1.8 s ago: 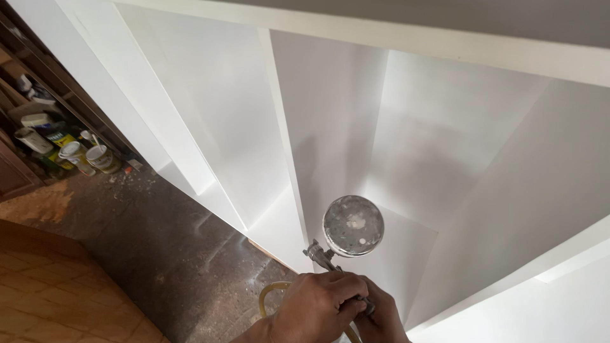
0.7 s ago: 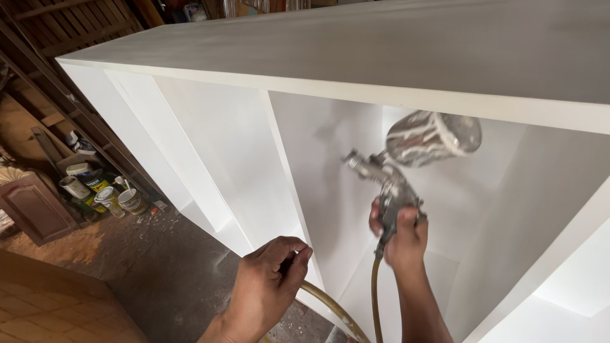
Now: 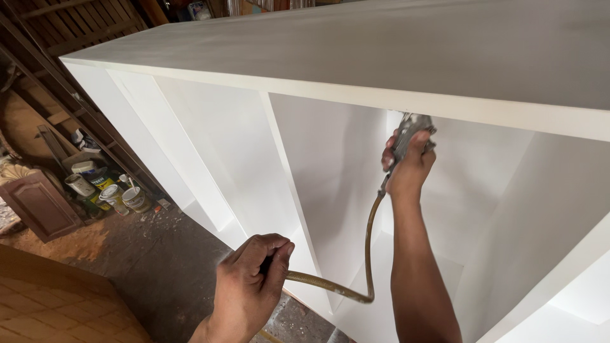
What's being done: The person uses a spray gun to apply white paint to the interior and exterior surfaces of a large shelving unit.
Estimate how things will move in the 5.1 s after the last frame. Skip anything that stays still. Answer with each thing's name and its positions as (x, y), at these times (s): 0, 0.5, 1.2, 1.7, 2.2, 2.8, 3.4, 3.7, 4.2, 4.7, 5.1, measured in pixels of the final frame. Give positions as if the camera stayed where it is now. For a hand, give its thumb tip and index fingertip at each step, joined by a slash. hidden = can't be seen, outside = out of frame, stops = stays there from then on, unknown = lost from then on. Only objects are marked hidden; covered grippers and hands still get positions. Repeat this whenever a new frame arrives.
metal spray gun with paint cup: (410, 129) (383, 162) (381, 218) (360, 305) (403, 259) (397, 194) (409, 190) (426, 180) (430, 144) (434, 121) (421, 116)
yellowish air hose: (343, 291) (342, 318) (322, 339) (292, 342) outside outside outside outside (339, 328) (350, 291) (355, 281)
left hand: (288, 248)/(284, 247) (298, 258)/(296, 256) (316, 292)/(316, 281) outside (333, 333)/(332, 286) outside/(277, 333) (287, 339)/(285, 324) (279, 319)/(274, 305) (286, 304)/(282, 292) (306, 277)/(301, 268) (323, 274)/(316, 265)
right hand: (431, 127)/(399, 136) (400, 195)/(363, 184) (371, 261)/(366, 252) outside/(376, 339) (411, 327)/(398, 290) (398, 227)/(401, 224) (420, 237)/(408, 219) (425, 215)/(404, 211) (437, 170)/(406, 176) (444, 144)/(409, 149) (434, 163)/(400, 151)

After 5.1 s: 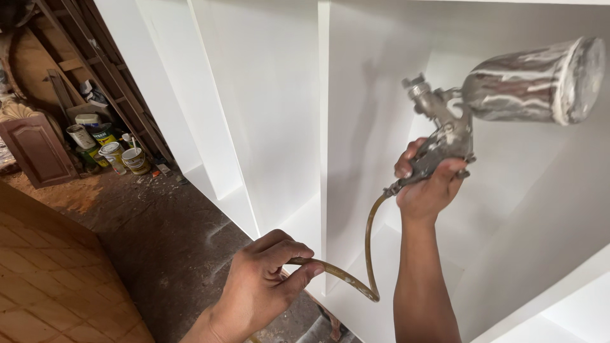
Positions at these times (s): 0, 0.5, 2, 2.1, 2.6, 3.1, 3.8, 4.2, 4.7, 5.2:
metal spray gun with paint cup: (459, 112) (453, 152) (470, 165) (503, 186) (451, 192) (504, 219) (499, 172) (506, 171) (509, 210) (464, 217)
yellowish air hose: (353, 281) (329, 286) (302, 276) (303, 278) (296, 294) (302, 298) (310, 278) (307, 273) (301, 282) (299, 286)
left hand: (319, 268)/(314, 256) (296, 266)/(295, 258) (279, 251)/(282, 243) (280, 253)/(282, 244) (280, 259)/(286, 251) (287, 250)/(291, 243) (287, 239)/(293, 234) (286, 236)/(293, 229) (287, 242)/(293, 237) (290, 250)/(295, 244)
right hand: (464, 167)/(424, 148) (430, 185)/(429, 175) (421, 214)/(437, 200) (444, 227)/(462, 219) (404, 249)/(421, 225) (446, 269)/(455, 246) (444, 218)/(458, 202) (436, 223)/(447, 202) (441, 275)/(449, 238) (412, 307)/(427, 250)

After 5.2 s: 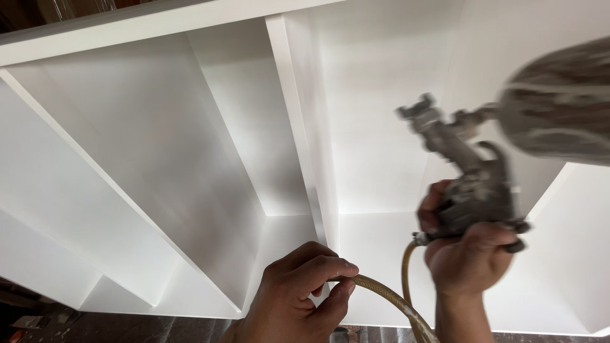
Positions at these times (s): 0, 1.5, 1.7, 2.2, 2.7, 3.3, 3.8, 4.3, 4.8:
metal spray gun with paint cup: (472, 148) (603, 147) (466, 149) (483, 104) (461, 86) (357, 107) (354, 192) (365, 234) (359, 96)
yellowish air hose: (398, 303) (418, 319) (414, 316) (390, 297) (376, 278) (367, 266) (347, 284) (312, 293) (331, 241)
left hand: (353, 282)/(355, 273) (356, 280)/(361, 272) (357, 283)/(359, 275) (338, 278)/(340, 270) (338, 279)/(340, 270) (337, 271)/(341, 261) (323, 272)/(318, 269) (303, 272)/(297, 272) (287, 233)/(281, 227)
right hand: (510, 234)/(452, 191) (607, 224)/(532, 197) (492, 225)/(444, 190) (479, 162)/(440, 149) (436, 127)/(429, 131) (355, 128)/(356, 142) (350, 205)/(356, 217) (364, 244)/(358, 266) (366, 118)/(350, 132)

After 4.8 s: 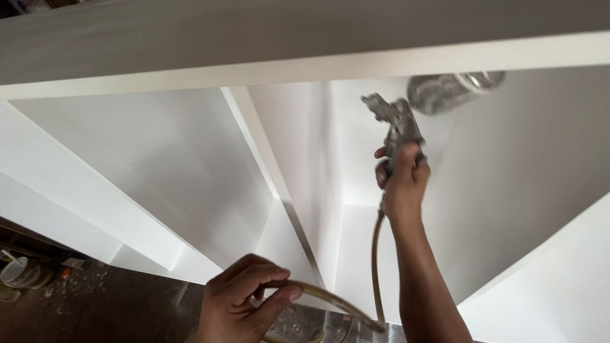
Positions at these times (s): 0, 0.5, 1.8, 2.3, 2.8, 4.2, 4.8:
metal spray gun with paint cup: (404, 114) (441, 320) outside outside (423, 339) (411, 277) (426, 268)
yellowish air hose: (348, 309) outside outside outside outside outside outside
left hand: (294, 289)/(287, 280) outside outside outside outside outside/(342, 340) (383, 324)/(378, 319)
right hand: (410, 148)/(383, 155) outside outside outside outside (397, 288)/(403, 300) (415, 278)/(419, 289)

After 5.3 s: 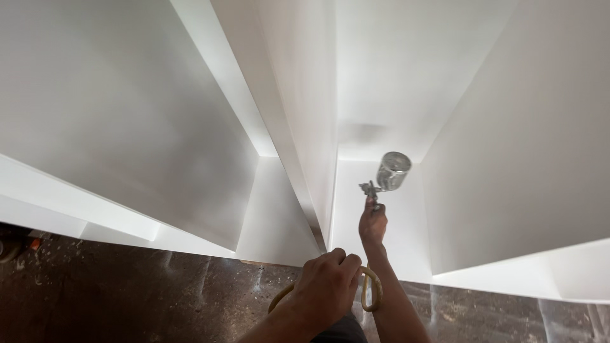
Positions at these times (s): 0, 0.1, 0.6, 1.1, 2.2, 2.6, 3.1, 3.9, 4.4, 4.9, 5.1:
metal spray gun with paint cup: (379, 187) (371, 178) (423, 166) (496, 91) outside outside (453, 8) (480, 13) outside outside outside
yellowish air hose: (374, 279) (378, 272) (392, 267) (415, 251) (440, 223) (439, 230) (419, 223) (433, 227) (438, 221) (436, 228) (439, 227)
left hand: (357, 277)/(355, 272) (365, 270)/(359, 266) (377, 265)/(373, 260) (381, 262)/(381, 255) (404, 263)/(407, 245) (398, 261)/(403, 244) (391, 245)/(390, 236) (404, 251)/(404, 239) (403, 251)/(405, 241) (403, 252)/(404, 244) (402, 251)/(400, 243)
right hand: (370, 198)/(370, 209) (363, 190)/(367, 202) (405, 178)/(419, 190) (465, 116)/(480, 125) (536, 19)/(529, 28) (577, 12)/(561, 30) (449, 51)/(425, 51) (471, 38)/(454, 40) (526, 19)/(508, 35) (429, 35)/(419, 53) (486, 31)/(475, 43)

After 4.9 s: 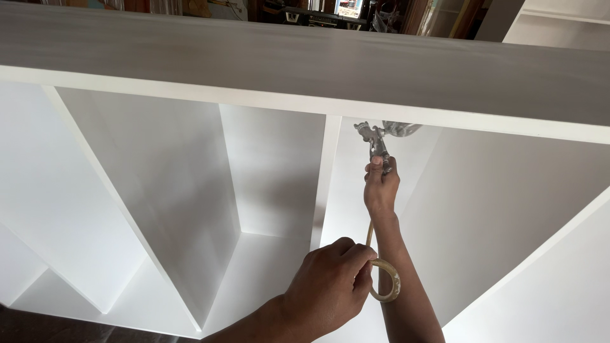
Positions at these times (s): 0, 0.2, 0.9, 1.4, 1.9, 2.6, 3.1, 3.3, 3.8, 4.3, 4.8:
metal spray gun with paint cup: (379, 135) (416, 136) (417, 136) (388, 135) (454, 141) (431, 148) (441, 148) (454, 148) (399, 156) (377, 160) (441, 168)
yellowish air hose: (392, 272) (394, 273) (394, 273) (395, 273) (382, 263) (391, 278) (400, 286) (405, 288) (396, 292) stops
left hand: (370, 271)/(370, 264) (369, 272)/(368, 266) (371, 272)/(371, 264) (375, 275)/(375, 267) (368, 272)/(370, 266) (372, 282)/(372, 274) (373, 286)/(373, 279) (373, 289)/(374, 280) (362, 290)/(361, 282) (361, 296)/(359, 286) (354, 291)/(349, 286)
right hand: (377, 154)/(372, 164) (408, 156)/(404, 163) (411, 154)/(407, 159) (387, 145)/(380, 160) (439, 154)/(432, 157) (419, 161)/(414, 171) (429, 161)/(429, 172) (437, 158)/(436, 172) (392, 171)/(393, 182) (371, 177)/(372, 186) (424, 177)/(429, 192)

